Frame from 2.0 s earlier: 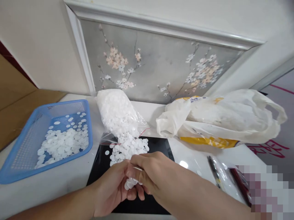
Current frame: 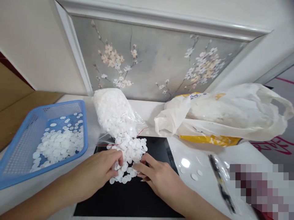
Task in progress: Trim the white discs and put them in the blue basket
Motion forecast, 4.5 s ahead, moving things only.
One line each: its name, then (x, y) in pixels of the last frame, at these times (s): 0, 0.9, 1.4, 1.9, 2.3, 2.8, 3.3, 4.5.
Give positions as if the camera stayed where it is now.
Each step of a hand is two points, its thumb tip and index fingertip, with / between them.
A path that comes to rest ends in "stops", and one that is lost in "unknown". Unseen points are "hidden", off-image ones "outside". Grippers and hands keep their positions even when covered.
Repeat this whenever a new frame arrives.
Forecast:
red-handled thread snips: (146, 166) (153, 179) (159, 190) (160, 182) (167, 166) (162, 166) (165, 164) (162, 184)
small handful of white discs: hidden (131, 175) (131, 178) (132, 181) (133, 180) (130, 180) (126, 180) (127, 171)
left hand: (117, 169)/(121, 168) (134, 163)/(137, 173) (137, 158)/(144, 168) (139, 160)/(149, 170) (136, 160)/(147, 168) (125, 146)/(127, 162) (138, 163)/(142, 169) (134, 156)/(141, 164)
right hand: (145, 173)/(135, 172) (149, 171)/(146, 184) (152, 175)/(143, 175) (142, 175)/(140, 182) (149, 164)/(150, 168) (152, 164)/(153, 168) (147, 163)/(151, 171) (149, 174)/(144, 178)

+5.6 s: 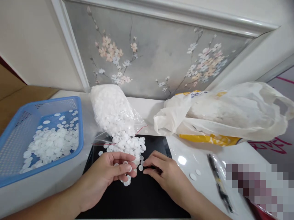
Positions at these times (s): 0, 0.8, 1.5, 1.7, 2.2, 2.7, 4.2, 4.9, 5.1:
red-handled thread snips: (157, 169) (161, 169) (166, 163) (159, 166) (163, 165) (160, 182) (162, 148) (145, 159) (145, 159)
small handful of white discs: (125, 167) (122, 179) (125, 182) (125, 182) (121, 186) (124, 185) (114, 169) hidden hidden
left hand: (134, 164)/(136, 160) (132, 167)/(139, 169) (136, 163)/(139, 172) (134, 161)/(140, 172) (136, 161)/(135, 177) (136, 162)/(142, 177) (122, 159)/(131, 151) (121, 154)/(121, 157) (116, 157)/(117, 161)
right hand: (147, 168)/(143, 170) (147, 165)/(147, 173) (150, 161)/(148, 165) (149, 160)/(146, 165) (144, 163)/(148, 173) (142, 174)/(140, 178) (154, 155)/(157, 155) (146, 160)/(141, 165) (147, 160)/(145, 164)

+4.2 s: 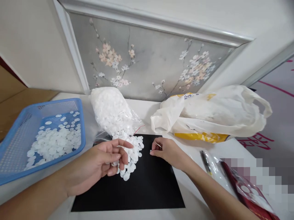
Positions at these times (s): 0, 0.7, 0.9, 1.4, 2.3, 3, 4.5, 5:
red-handled thread snips: (158, 146) (143, 156) (143, 156) (154, 153) (151, 160) (151, 161) (159, 159) (148, 164)
left hand: (123, 154)/(130, 147) (121, 151)/(121, 154) (117, 154)/(117, 158) (118, 153)/(118, 158) (123, 164)/(124, 165) (122, 168)/(124, 168) (126, 163)/(126, 168) (128, 170)/(129, 173)
right hand: (152, 152)/(154, 152) (145, 158)/(140, 162) (145, 158)/(143, 160) (142, 149)/(144, 154) (146, 165)/(144, 164) (144, 164)/(143, 167) (147, 154)/(150, 154) (141, 167)/(139, 166)

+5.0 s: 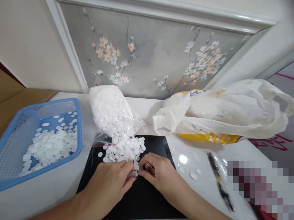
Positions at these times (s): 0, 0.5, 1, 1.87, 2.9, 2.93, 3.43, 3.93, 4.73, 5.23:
red-handled thread snips: (150, 168) (159, 168) (160, 171) (126, 174) (149, 156) (149, 156) (133, 148) (141, 159) (150, 171) (153, 172)
left hand: (129, 174)/(129, 178) (135, 163)/(136, 169) (131, 163)/(129, 163) (128, 159)/(132, 179) (84, 124)/(84, 133) (88, 123)/(92, 134) (116, 143)/(119, 159) (74, 132)/(62, 145) (119, 164)/(120, 172) (116, 165)/(117, 170)
right hand: (142, 171)/(140, 170) (138, 167)/(146, 174) (141, 161)/(146, 170) (126, 178)/(120, 191) (138, 153)/(129, 162) (135, 153)/(125, 163) (117, 158)/(100, 163) (125, 176)/(110, 173) (145, 167)/(140, 172) (146, 167)/(141, 173)

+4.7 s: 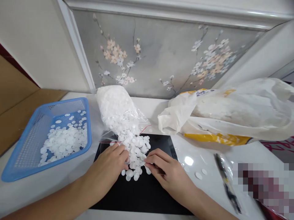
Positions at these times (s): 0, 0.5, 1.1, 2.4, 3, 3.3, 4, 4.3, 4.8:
red-handled thread snips: (155, 166) (158, 167) (156, 168) (156, 160) (155, 171) stops
left hand: (125, 159)/(126, 167) (122, 160)/(123, 164) (123, 158)/(126, 168) (146, 161)/(144, 164) (145, 161)/(147, 164) (145, 162)/(145, 165) (146, 163)/(147, 167) stops
right hand: (150, 162)/(145, 167) (151, 162)/(146, 168) (151, 165)/(144, 169) (157, 162)/(149, 141) (156, 170)/(145, 152) (155, 170)/(144, 155) (155, 172)/(143, 158) stops

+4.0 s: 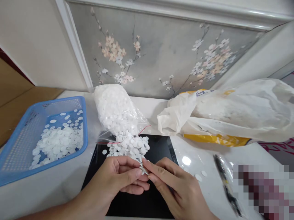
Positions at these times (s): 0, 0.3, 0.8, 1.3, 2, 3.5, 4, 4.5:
red-handled thread snips: (153, 177) (154, 177) (154, 177) (155, 177) (157, 174) (172, 157) (177, 160) (177, 160)
left hand: (145, 166)/(146, 170) (145, 167)/(146, 171) (145, 168)/(144, 171) (144, 169)/(143, 172) (145, 168)/(144, 171) (112, 162)/(110, 170) (113, 177)/(116, 177) unknown
right hand: (154, 175)/(141, 161) (154, 174)/(141, 160) (153, 174)/(141, 161) (154, 176)/(141, 162) (155, 171)/(144, 161) (172, 163)/(161, 160) (139, 177)/(128, 170) (156, 158)/(158, 171)

